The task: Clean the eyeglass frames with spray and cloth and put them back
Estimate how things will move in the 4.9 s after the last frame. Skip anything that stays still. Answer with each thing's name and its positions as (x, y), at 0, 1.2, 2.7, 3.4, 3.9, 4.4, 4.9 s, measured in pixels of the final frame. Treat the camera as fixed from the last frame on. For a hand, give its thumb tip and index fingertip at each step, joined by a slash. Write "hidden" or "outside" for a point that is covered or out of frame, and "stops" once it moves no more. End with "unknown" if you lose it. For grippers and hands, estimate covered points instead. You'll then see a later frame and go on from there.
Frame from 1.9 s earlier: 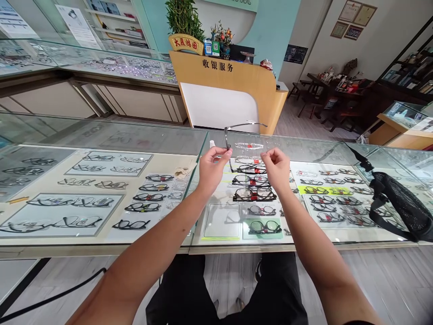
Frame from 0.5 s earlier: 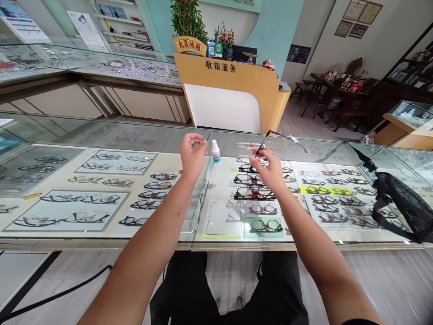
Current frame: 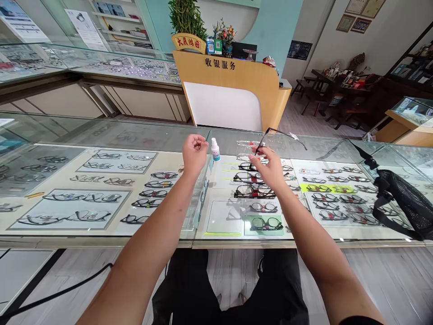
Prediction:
dark-framed eyeglasses: (259, 148) (259, 148) (259, 148) (260, 146) (256, 149) (240, 159) (248, 155)
small white spray bottle: (215, 150) (215, 150) (215, 150) (216, 149) (214, 153) (224, 159) (231, 163)
left hand: (208, 143)/(203, 141) (205, 144)/(201, 138) (206, 144)/(205, 141) (224, 155)/(220, 148) (206, 129)/(219, 158) (228, 147)/(229, 170) (234, 151)/(230, 174)
right hand: (249, 156)/(249, 152) (249, 156)/(249, 152) (249, 155)/(250, 153) (253, 153)/(249, 153) (255, 152)/(248, 158) (240, 162)/(233, 175) (247, 155)/(237, 168)

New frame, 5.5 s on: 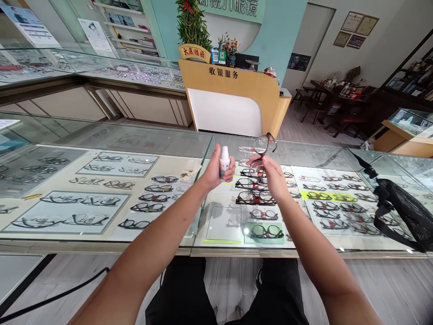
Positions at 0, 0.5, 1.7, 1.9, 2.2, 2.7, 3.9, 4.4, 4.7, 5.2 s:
dark-framed eyeglasses: (262, 154) (268, 152) (270, 151) (270, 152) (270, 152) (269, 152) (244, 167) stops
small white spray bottle: (225, 162) (219, 153) (221, 156) stops
beige cleaning cloth: (188, 175) (188, 175) (188, 175) (188, 175) (193, 170) (193, 162) (241, 168) stops
left hand: (221, 142)/(229, 168) (225, 154)/(221, 151) (191, 157)/(194, 150) (190, 159)/(193, 152) (198, 169)/(191, 161) (192, 142)/(185, 146) (240, 157)/(234, 155) (242, 159)/(242, 162) (240, 160)/(238, 163) (246, 162)/(240, 163)
right hand: (262, 156)/(250, 162) (268, 152)/(255, 158) (270, 152)/(258, 157) (270, 151)/(258, 157) (269, 152)/(258, 157) (269, 151)/(257, 158) (243, 171)/(246, 184) (242, 171)/(246, 185) (244, 170)/(237, 183) (242, 173)/(243, 188)

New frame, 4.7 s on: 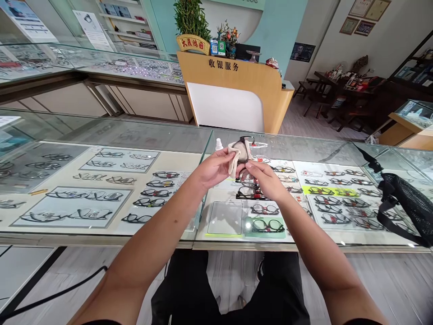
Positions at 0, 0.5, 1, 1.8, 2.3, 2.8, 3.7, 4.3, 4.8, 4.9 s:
dark-framed eyeglasses: (244, 161) (244, 162) (245, 162) (246, 160) (244, 162) (241, 160) (244, 162) (260, 150) (257, 153) (254, 155)
beige cleaning cloth: (235, 158) (235, 161) (237, 155) (235, 156) (233, 158) (234, 160) (236, 158) (245, 170) (246, 178) (247, 179)
left hand: (239, 154)/(238, 157) (245, 156)/(239, 157) (245, 159)/(243, 154) (243, 156)/(240, 155) (239, 148)/(239, 157) (243, 150)/(239, 156) (233, 142)/(239, 156) (249, 156)/(253, 165) (249, 166)/(251, 178) (248, 165)/(252, 178)
right hand: (243, 164)/(236, 177) (241, 167)/(243, 182) (244, 163)/(238, 178) (246, 162)/(240, 178) (246, 163)/(240, 180) (241, 166)/(236, 183) (245, 162)/(239, 180) (265, 149)/(247, 157) (261, 152)/(245, 161) (258, 155)/(243, 164)

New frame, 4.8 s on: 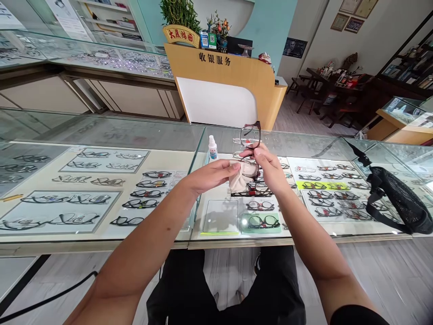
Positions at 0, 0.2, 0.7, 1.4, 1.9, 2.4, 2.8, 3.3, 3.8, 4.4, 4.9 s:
beige cleaning cloth: (240, 175) (241, 176) (239, 175) (240, 172) (238, 173) (239, 168) (241, 168) (238, 168) (236, 167) (240, 168) (240, 164)
left hand: (243, 163)/(245, 175) (242, 163)/(246, 175) (241, 162)/(244, 174) (248, 158)/(240, 170) (248, 161)/(238, 171) (252, 168)/(248, 168) (251, 169)/(248, 165) (248, 161)/(242, 164) (247, 161)/(245, 159) (253, 170)/(249, 158) (245, 157)/(246, 159)
right hand: (254, 149)/(239, 158) (251, 152)/(237, 161) (247, 154)/(235, 162) (247, 151)/(237, 158) (246, 155)/(237, 156) (247, 153)/(238, 154) (248, 152)/(239, 155) (245, 155)/(237, 159) (243, 156)/(239, 167) (249, 151)/(239, 153) (248, 152)/(238, 152)

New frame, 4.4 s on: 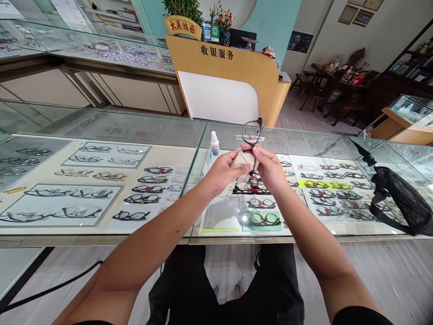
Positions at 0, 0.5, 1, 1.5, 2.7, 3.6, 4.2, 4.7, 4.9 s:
dark-framed eyeglasses: (251, 146) (252, 145) (249, 149) (253, 145) (254, 147) (254, 146) (255, 145) (261, 141) (282, 130)
beige cleaning cloth: (244, 165) (243, 161) (237, 161) (242, 163) (244, 164) (244, 163) (244, 163) (242, 159) (219, 141)
left hand: (257, 168)/(252, 155) (249, 154)/(250, 156) (251, 155)/(248, 154) (249, 166)/(248, 158) (255, 165)/(253, 163) (255, 161)/(253, 159) (258, 163)/(254, 157) (244, 146)/(244, 159) (221, 130)/(221, 140)
right hand: (253, 148)/(243, 150) (253, 148)/(242, 148) (247, 153)/(236, 156) (254, 148)/(245, 147) (256, 149)/(246, 154) (255, 149)/(249, 163) (255, 148)/(244, 155) (261, 145)/(253, 158) (285, 132)/(271, 133)

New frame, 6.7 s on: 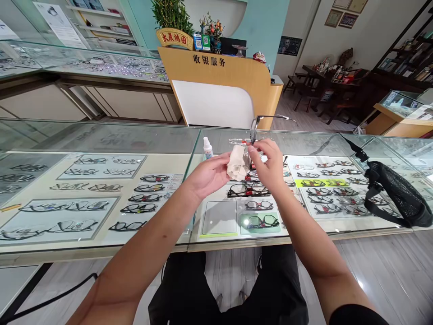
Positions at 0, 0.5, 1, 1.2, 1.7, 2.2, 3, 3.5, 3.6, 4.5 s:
dark-framed eyeglasses: (254, 141) (242, 153) (239, 155) (242, 153) (271, 138) (276, 147) (258, 171) (252, 164) (248, 158) (251, 57)
beige cleaning cloth: (238, 163) (241, 172) (240, 170) (241, 170) (196, 150) (186, 175) (181, 175) (181, 175) (181, 175) hidden
left hand: (234, 159)/(242, 155) (242, 172)/(245, 160) (240, 171)/(244, 164) (243, 170)/(246, 164) (188, 145)/(195, 148) (196, 159)/(185, 161) (250, 181)/(238, 150) (241, 170)/(231, 144) (236, 165)/(225, 141) (232, 76)/(203, 20)
right hand: (249, 147)/(246, 151) (239, 157)/(238, 156) (237, 157)/(237, 159) (241, 153)/(241, 156) (270, 135)/(260, 141) (278, 136)/(268, 153) (255, 162)/(255, 179) (260, 142)/(254, 163) (271, 131)/(256, 155) (268, 84)/(294, 62)

